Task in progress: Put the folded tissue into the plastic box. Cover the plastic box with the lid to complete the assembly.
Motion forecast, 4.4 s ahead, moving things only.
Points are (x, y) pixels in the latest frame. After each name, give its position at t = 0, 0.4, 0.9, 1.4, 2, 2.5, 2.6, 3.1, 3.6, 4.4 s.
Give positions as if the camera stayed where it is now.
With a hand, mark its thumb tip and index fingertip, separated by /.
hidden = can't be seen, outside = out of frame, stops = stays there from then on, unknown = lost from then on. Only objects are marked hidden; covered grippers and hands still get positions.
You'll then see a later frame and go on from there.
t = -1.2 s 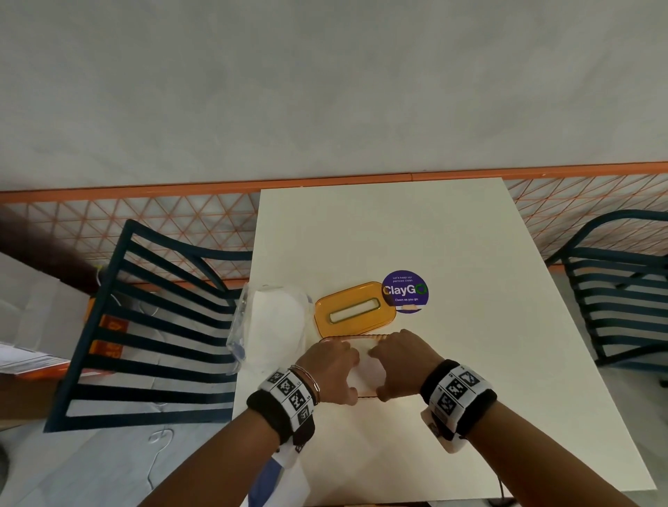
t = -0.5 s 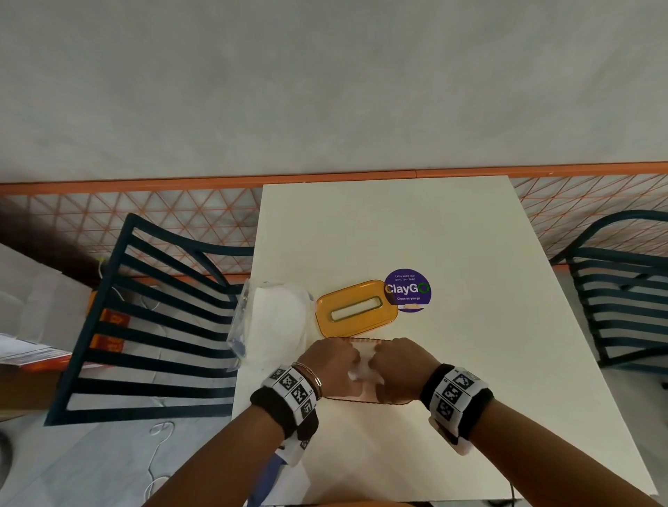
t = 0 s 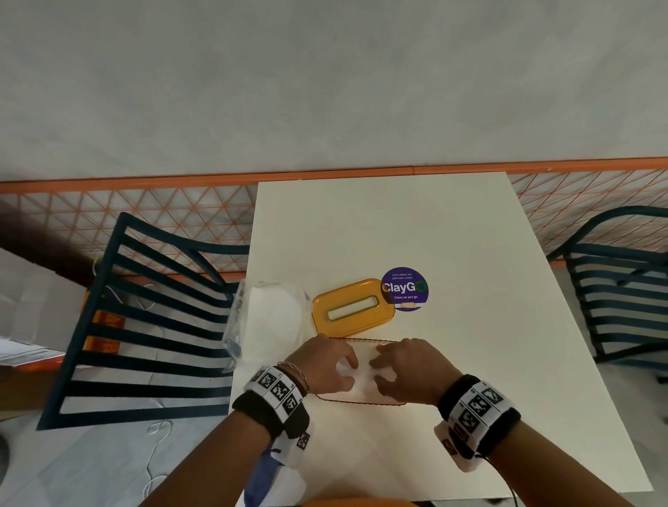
folded white tissue stack: (362, 373) (364, 370) (362, 372) (362, 372) (365, 368) (372, 366) (372, 366) (372, 362) (371, 366) (357, 379)
orange slotted lid: (353, 307) (353, 307) (353, 307) (353, 307) (353, 307) (353, 307) (353, 307) (351, 309) (392, 304) (353, 371)
left hand: (357, 379)/(357, 363) (356, 382)/(352, 372) (353, 353)/(350, 350) (338, 369)/(346, 364) (384, 404)/(375, 369) (390, 404)/(374, 374) (391, 406)/(373, 374) (378, 422)/(370, 378) (377, 418)/(371, 377) (309, 402)/(309, 391)
right hand: (376, 377)/(369, 362) (388, 378)/(381, 381) (378, 357)/(373, 354) (389, 369)/(376, 367) (392, 369)/(375, 372) (399, 315)/(395, 290) (396, 322)/(383, 286) (376, 333)/(359, 275) (412, 352)/(402, 299) (388, 423)/(377, 344)

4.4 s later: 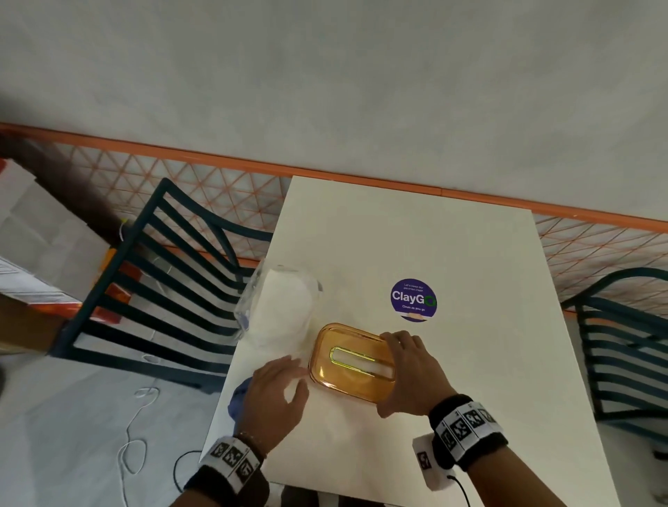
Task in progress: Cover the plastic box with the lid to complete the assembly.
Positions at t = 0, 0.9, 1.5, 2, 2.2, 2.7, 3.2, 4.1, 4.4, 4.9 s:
left hand: (306, 382)/(309, 371) (347, 376)/(347, 369) (357, 375)/(334, 358) (355, 370)/(346, 355) (356, 370)/(349, 357) (351, 361)/(352, 352) (361, 361)/(349, 350) (358, 367)/(354, 356) (349, 363)/(350, 357) (341, 333)/(346, 330)
right hand: (379, 416)/(381, 341) (377, 372)/(373, 361) (369, 375)/(365, 372) (357, 379)/(349, 362) (357, 380)/(347, 360) (364, 373)/(349, 354) (353, 365)/(362, 356) (373, 359)/(373, 358) (372, 357)/(372, 355) (373, 354)/(382, 342)

